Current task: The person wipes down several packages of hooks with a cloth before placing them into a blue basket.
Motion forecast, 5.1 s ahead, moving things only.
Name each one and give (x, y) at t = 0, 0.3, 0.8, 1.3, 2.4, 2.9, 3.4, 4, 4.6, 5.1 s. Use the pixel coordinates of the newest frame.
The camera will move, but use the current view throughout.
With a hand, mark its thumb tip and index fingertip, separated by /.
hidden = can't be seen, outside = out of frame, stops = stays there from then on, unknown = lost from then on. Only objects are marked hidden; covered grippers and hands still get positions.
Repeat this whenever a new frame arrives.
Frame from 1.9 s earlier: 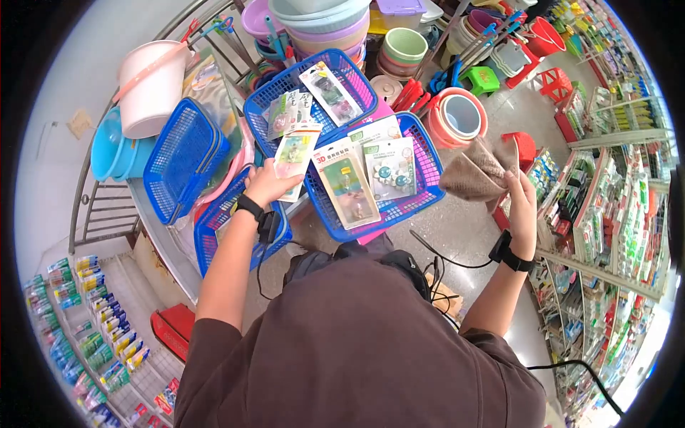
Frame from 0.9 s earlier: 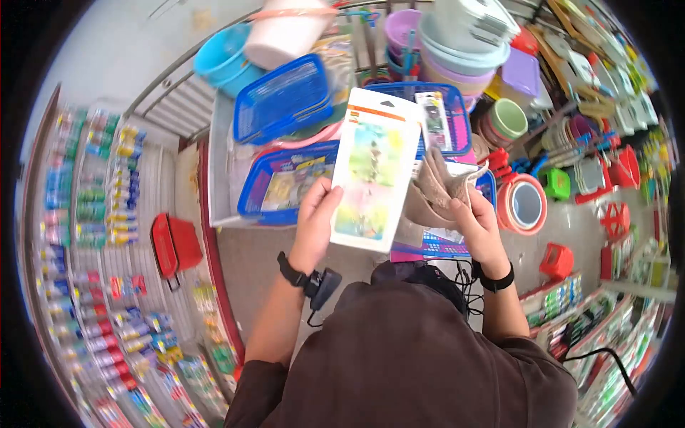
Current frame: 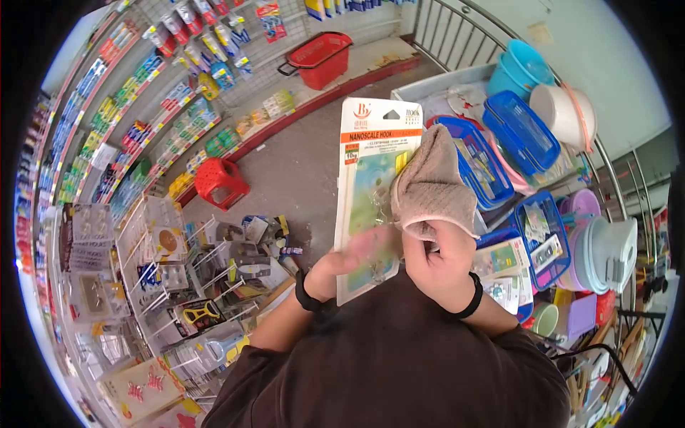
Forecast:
Nanoscale hook package with orange stripe: (374, 195) (364, 189) (383, 147) (305, 146) (180, 310) (235, 267) (208, 284) (195, 273) (254, 179) (329, 130)
pinkish-brown cloth: (435, 185) (429, 157) (434, 133) (341, 182) (224, 273) (200, 242) (266, 263) (277, 209) (404, 166) (408, 179)
left hand: (352, 264)/(391, 225) (348, 260)/(389, 223) (382, 221)/(382, 168) (322, 204)/(295, 148) (200, 346)/(183, 290) (282, 312)/(225, 269) (251, 346)/(216, 275) (214, 331)/(219, 276) (267, 233)/(261, 188) (371, 187)/(325, 118)
right hand: (410, 226)/(414, 213) (416, 187)/(421, 170) (413, 168)/(419, 152) (331, 205)/(329, 187) (251, 288)/(242, 283) (226, 231)/(208, 212) (241, 259)/(226, 235) (284, 247)/(280, 236) (385, 199)/(392, 187) (410, 177)/(416, 171)

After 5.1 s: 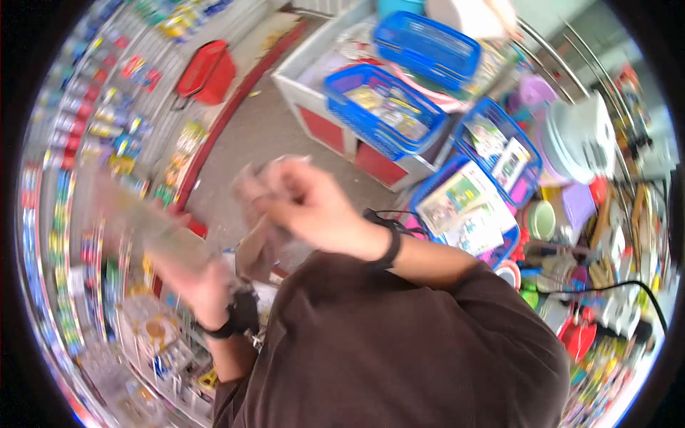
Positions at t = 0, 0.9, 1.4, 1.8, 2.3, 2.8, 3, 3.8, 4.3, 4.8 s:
Nanoscale hook package with orange stripe: (152, 230) (218, 309) (216, 325) (214, 320) (216, 326) (210, 293) (194, 295) (163, 285) (187, 293) (188, 271)
pinkish-brown cloth: (260, 214) (254, 232) (195, 233) (226, 258) (242, 268) (237, 262) (233, 265) (211, 282) (181, 268) (150, 232)
left hand: (216, 258)/(151, 210) (140, 287)/(164, 225) (149, 306)/(168, 244) (151, 304)/(163, 248) (161, 313)/(167, 259) (199, 301)/(214, 265) (171, 304)/(191, 262) (149, 319)/(162, 257) (164, 304)/(179, 254) (201, 288)/(175, 252)
right hand: (260, 210)/(265, 199) (248, 210)/(244, 203) (218, 271)/(201, 266) (240, 287)/(227, 285) (268, 307)/(257, 303) (255, 297)/(245, 292) (251, 301)/(244, 298) (228, 311)/(211, 312) (202, 301)/(191, 302) (165, 251)/(155, 244)

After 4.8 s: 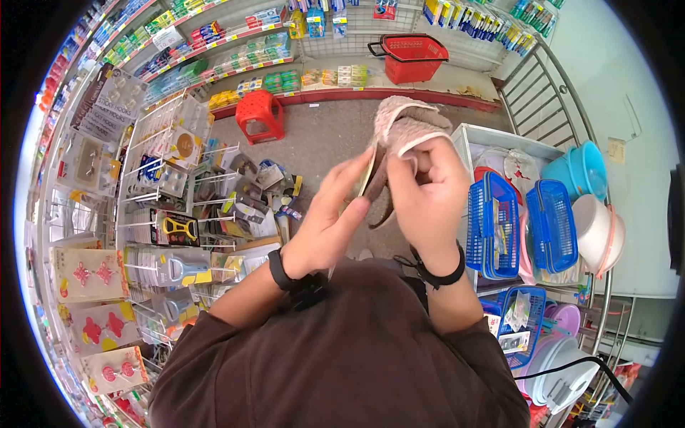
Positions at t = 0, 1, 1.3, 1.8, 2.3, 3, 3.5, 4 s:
Nanoscale hook package with orange stripe: (365, 180) (347, 188) (349, 186) (341, 178) (346, 184) (363, 193) (344, 143) (314, 142)
pinkish-brown cloth: (407, 134) (431, 145) (440, 136) (410, 176) (408, 178) (421, 155) (383, 192) (376, 204)
left hand: (366, 205)/(365, 155) (280, 176)/(379, 180) (281, 186)/(380, 185) (280, 186)/(348, 175) (307, 213)/(359, 180) (344, 199)/(376, 170) (330, 182)/(356, 128) (257, 150)/(338, 123)
right hand: (395, 156)/(395, 141) (441, 127)/(451, 117) (415, 169)/(423, 157) (384, 210)/(381, 201) (382, 213)/(377, 203) (390, 189)/(388, 178) (352, 228)/(344, 223) (363, 231)/(357, 227)

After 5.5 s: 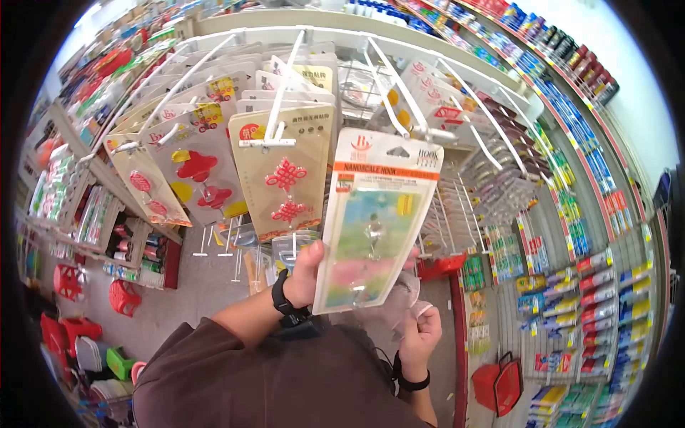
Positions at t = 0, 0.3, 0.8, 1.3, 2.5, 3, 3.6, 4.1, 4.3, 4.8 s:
Nanoscale hook package with orange stripe: (374, 227) (397, 241) (399, 230) (386, 215) (359, 120) (354, 113) hidden hidden hidden hidden
pinkish-brown cloth: (397, 306) (403, 301) (409, 287) (406, 285) (433, 271) (409, 302) outside outside outside outside
left hand: (318, 240)/(398, 221) (340, 263)/(403, 224) (358, 259)/(400, 219) (338, 231)/(393, 202) (358, 146)/(355, 143) (350, 225)/(339, 218) outside outside outside outside
right hand: (407, 315)/(411, 310) (408, 296)/(412, 292) (412, 283)/(415, 278) (413, 278)/(414, 273) (457, 273)/(460, 269) (431, 301)/(431, 294) outside outside outside outside

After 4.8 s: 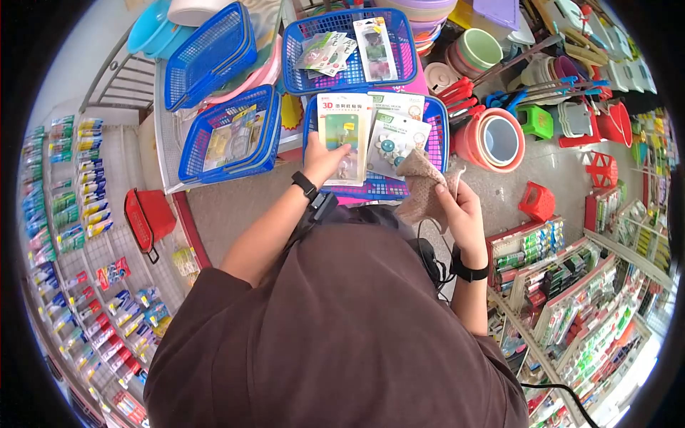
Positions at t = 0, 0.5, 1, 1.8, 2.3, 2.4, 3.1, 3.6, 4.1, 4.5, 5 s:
pinkish-brown cloth: (427, 189) (415, 169) (407, 172) (413, 178) (399, 176) (399, 171) (334, 169) (335, 181) (369, 189) (355, 180) (366, 207)
white and green 3D hook package: (344, 138) (328, 145) (335, 190) (360, 199) (354, 192) (360, 200) (281, 176) (250, 138) (318, 148) (280, 134) (238, 148)
left hand: (346, 146)/(330, 135) (333, 155)/(316, 135) (322, 222)/(356, 163) (355, 224)/(378, 165) (343, 190)/(374, 161) (348, 198)/(382, 159) (268, 247)/(259, 114) (199, 204)/(226, 88) (313, 234)/(327, 109) (251, 209)/(261, 69) (157, 223)/(220, 66)
right hand: (442, 186)/(435, 184) (430, 180)/(424, 163) (392, 212)/(393, 184) (382, 219)/(387, 188) (373, 225)/(373, 198) (374, 216)/(374, 184) (330, 206)/(317, 170) (328, 248)/(329, 229) (346, 243)/(346, 216) (339, 240)/(336, 214) (359, 266)/(344, 254)

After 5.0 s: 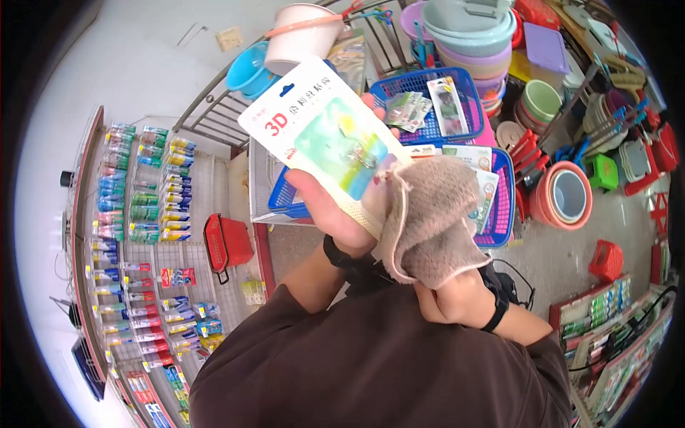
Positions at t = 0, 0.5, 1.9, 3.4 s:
pinkish-brown cloth: (431, 221) (472, 211) (427, 194) (452, 149)
white and green 3D hook package: (337, 148) (343, 164) (356, 211) (412, 205)
left hand: (270, 179)/(326, 98) (258, 156)/(334, 95) (303, 227)/(346, 160) (396, 204)/(420, 164)
right hand: (422, 278)/(409, 259) (485, 226)/(483, 202) (417, 221)/(414, 193) (432, 221)/(410, 182)

